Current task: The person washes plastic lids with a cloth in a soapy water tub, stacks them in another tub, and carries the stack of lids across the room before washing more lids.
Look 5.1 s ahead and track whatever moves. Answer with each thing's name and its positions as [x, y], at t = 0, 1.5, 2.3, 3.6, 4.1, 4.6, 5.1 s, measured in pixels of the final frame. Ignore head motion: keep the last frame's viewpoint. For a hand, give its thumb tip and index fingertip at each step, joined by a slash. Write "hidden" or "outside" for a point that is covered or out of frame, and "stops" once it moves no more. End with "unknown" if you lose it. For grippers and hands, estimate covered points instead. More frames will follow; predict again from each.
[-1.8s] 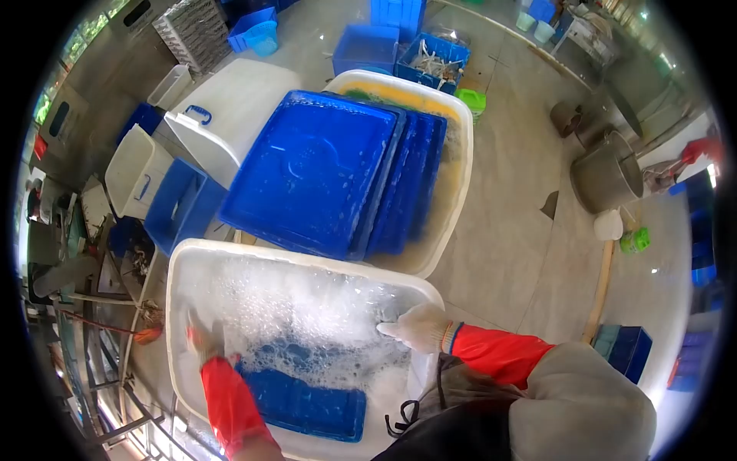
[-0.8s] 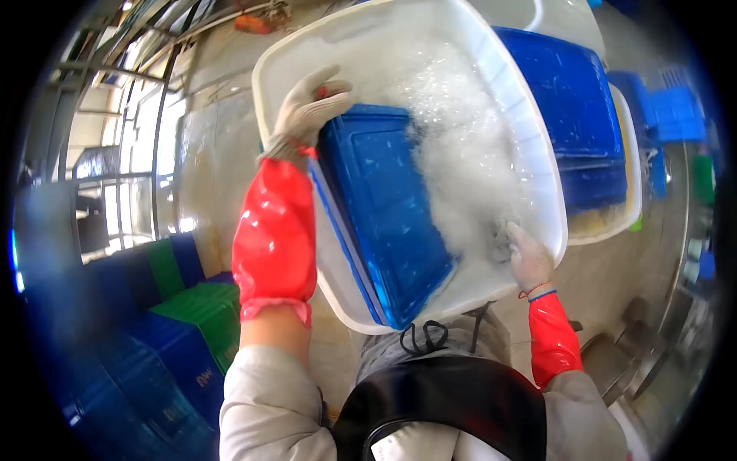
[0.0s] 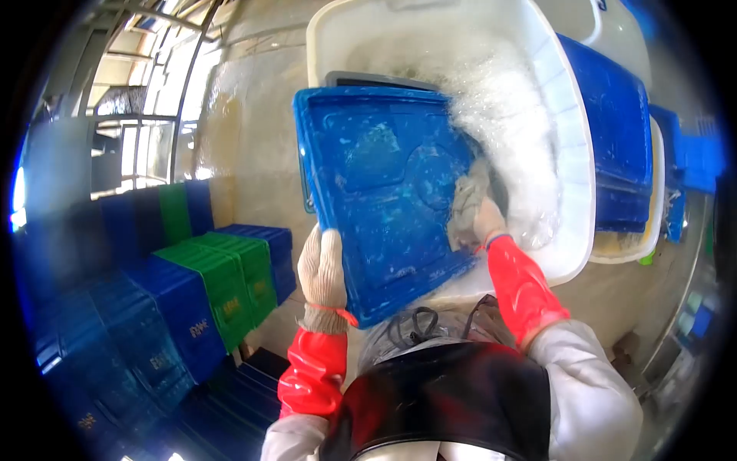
bright blue plastic lid: [391, 196] [388, 196] [373, 164] [645, 153] [616, 129] stops
grey plastic lid: [380, 81] [380, 81] [380, 81] [380, 81] [380, 81] [380, 81] [445, 184]
grey washing cloth: [466, 207] [482, 283] [370, 203] [541, 246] [550, 233] [534, 237] [533, 234]
left hand: [334, 231]/[340, 215] [311, 242]/[308, 207] [308, 218]/[320, 212] [630, 117]/[641, 108] [440, 48]/[440, 20] [356, 90]/[354, 79] [427, 60]/[418, 41]
right hand: [459, 211]/[461, 205] [479, 275]/[459, 257] [319, 230]/[316, 212] [539, 246]/[541, 239] [543, 253]/[547, 258] [540, 251]/[545, 244] [548, 250]/[552, 239]

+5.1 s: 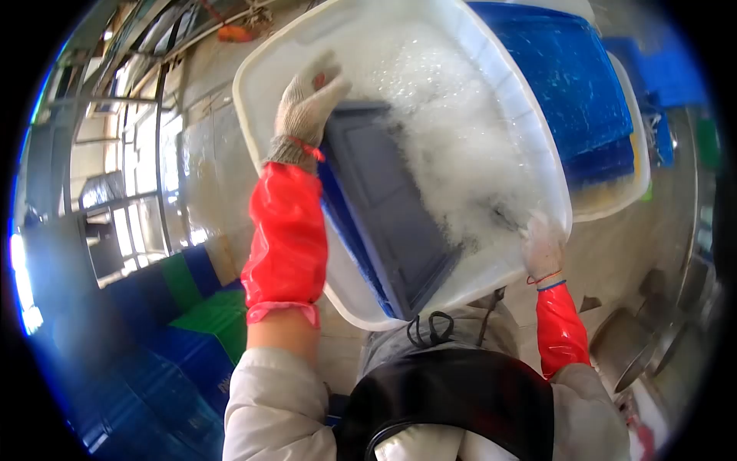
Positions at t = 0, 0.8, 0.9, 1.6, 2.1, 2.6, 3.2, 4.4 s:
grey plastic lid: [386, 207] [342, 228] [343, 199] [343, 204] [349, 225] [344, 212] [342, 231] [349, 236]
grey washing cloth: [507, 219] [412, 184] [392, 199] [349, 227] [436, 219] [374, 238] [322, 262] [275, 168]
left hand: [338, 91]/[327, 72] [289, 252]/[286, 237] [289, 235]/[288, 222] [282, 223]/[285, 213] [282, 229]/[285, 217] [288, 230]/[288, 216] [299, 270]/[297, 253] [307, 282]/[305, 264]
right hand: [527, 231]/[528, 218] [381, 209]/[381, 202] [339, 236]/[339, 227] [334, 284]/[323, 276] [437, 243]/[438, 241] [346, 302]/[351, 298] [272, 219]/[272, 215] [277, 179]/[267, 170]

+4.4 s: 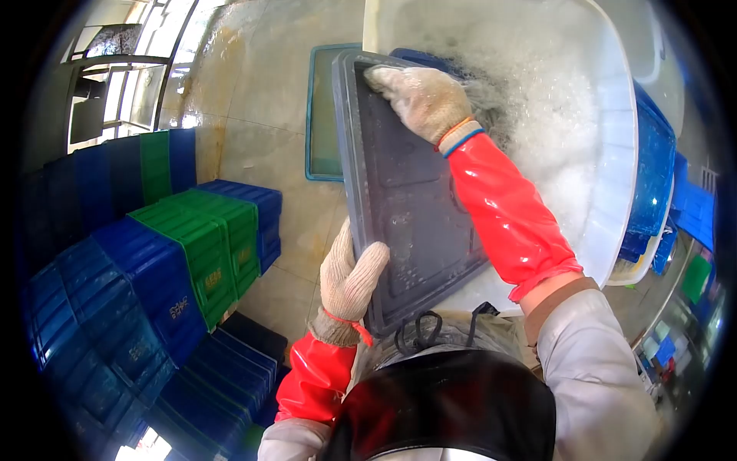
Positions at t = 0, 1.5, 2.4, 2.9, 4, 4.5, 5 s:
grey plastic lid: [415, 196] [430, 220] [407, 236] [422, 199] [430, 210] [431, 204] [428, 214]
grey washing cloth: [386, 78] [472, 237] [475, 221] [472, 229] [486, 217] [480, 208] [485, 213]
left hand: [384, 245]/[375, 214] [377, 202]/[365, 187] [362, 183]/[356, 167] [370, 185]/[374, 175] [376, 181]/[369, 161] [379, 182]/[365, 165] [384, 187]/[380, 161]
right hand: [382, 93]/[373, 74] [397, 280]/[406, 273] [385, 210]/[390, 202] [386, 255]/[392, 256] [437, 253]/[443, 254] [442, 254]/[449, 253] [445, 253]/[455, 251]

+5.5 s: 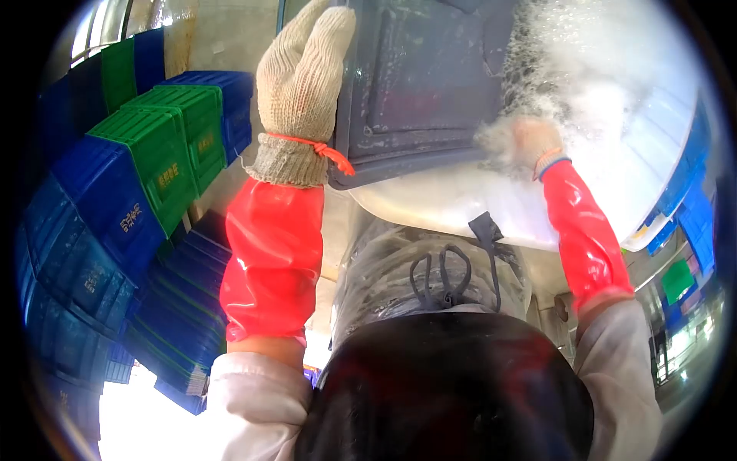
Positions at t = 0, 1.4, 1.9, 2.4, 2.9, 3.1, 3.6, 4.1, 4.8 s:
grey plastic lid: [426, 75] [445, 15] [446, 38] [453, 45] [438, 19] [429, 31] [413, 24] [236, 90] hidden
grey washing cloth: [497, 138] [473, 109] outside outside [462, 58] [502, 58] [490, 74] outside [573, 200]
left hand: [338, 14]/outside [303, 49]/[329, 22] [338, 45]/[335, 16] [339, 45]/[342, 11] [362, 46]/[339, 11] [361, 40]/[332, 5] [329, 162]/[309, 103] [202, 369]/[153, 282] unknown
right hand: [500, 144]/[507, 133] [365, 148]/[388, 85] unknown

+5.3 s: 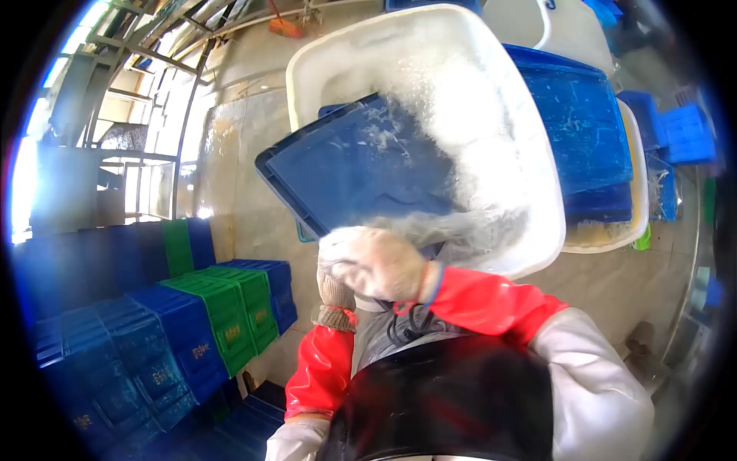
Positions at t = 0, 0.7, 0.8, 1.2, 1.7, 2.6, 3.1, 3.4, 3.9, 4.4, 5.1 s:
grey plastic lid: [363, 173] [345, 185] [338, 215] [263, 252] [579, 56] [576, 120] stops
dark blue plastic lid: [334, 111] [334, 111] [334, 111] [334, 111] [334, 111] [334, 111] [334, 111] [389, 189] [341, 214] [295, 234] [267, 299]
grey washing cloth: [443, 230] [333, 215] [296, 179] [390, 177] [459, 231] [493, 233] [508, 247] [497, 247] [421, 197] [285, 199] [440, 254]
left hand: [323, 248]/[326, 233] [285, 232]/[294, 223] [274, 249]/[279, 237] [212, 344]/[201, 317] [436, 351]/[494, 221] [414, 83]/[417, 54] [343, 127]/[339, 117] [365, 187]/[356, 178] [315, 254]/[310, 237] [294, 276]/[289, 255] [274, 386]/[227, 315]
right hand: [342, 268]/[334, 253] [298, 247]/[288, 222] [274, 204]/[264, 182] [383, 194]/[376, 182] [484, 238]/[481, 228] [511, 239]/[512, 225] [516, 247]/[514, 224] [501, 238]/[498, 215] [416, 204]/[406, 196] [267, 211]/[260, 202] [435, 249]/[428, 247]

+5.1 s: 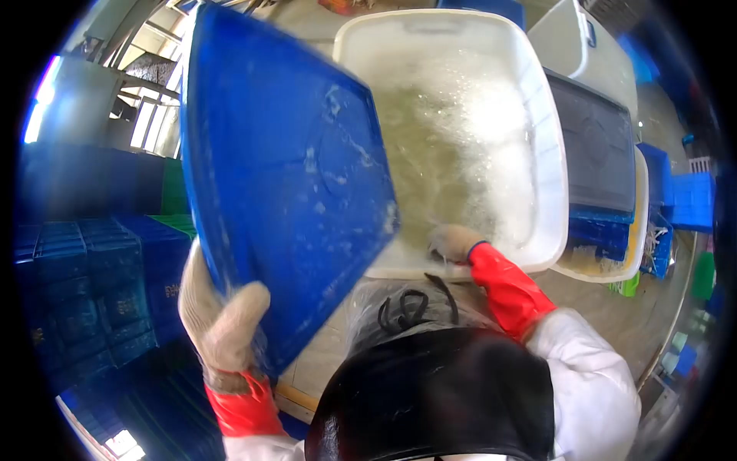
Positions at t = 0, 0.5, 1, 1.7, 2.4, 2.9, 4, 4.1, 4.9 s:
dark blue plastic lid: [294, 184] [374, 162] [380, 171] [280, 180] [560, 109] [652, 201] [604, 161] [608, 163] [578, 155]
grey washing cloth: [438, 244] [481, 239] [459, 192] [410, 139] [555, 261] [550, 259] stops
stack of blue plastic lids: [599, 230] [599, 230] [599, 230] [599, 230] [599, 230] [599, 230] [599, 230] [599, 230] [569, 174]
left hand: [266, 293]/[229, 217] [264, 114]/[268, 102] [326, 179]/[339, 179] [226, 243]/[221, 222] [396, 362]/[269, 191] [609, 142]/[631, 149] [560, 114]/[568, 107] [573, 118]/[573, 98] [535, 103]/[528, 114]
right hand: [437, 234]/[430, 231] [519, 229]/[504, 213] [446, 194]/[443, 175] [383, 157]/[383, 143] [596, 304]/[602, 285] [551, 348]/[560, 336] [578, 345]/[574, 342] [588, 334]/[583, 334] [621, 171]/[617, 172]

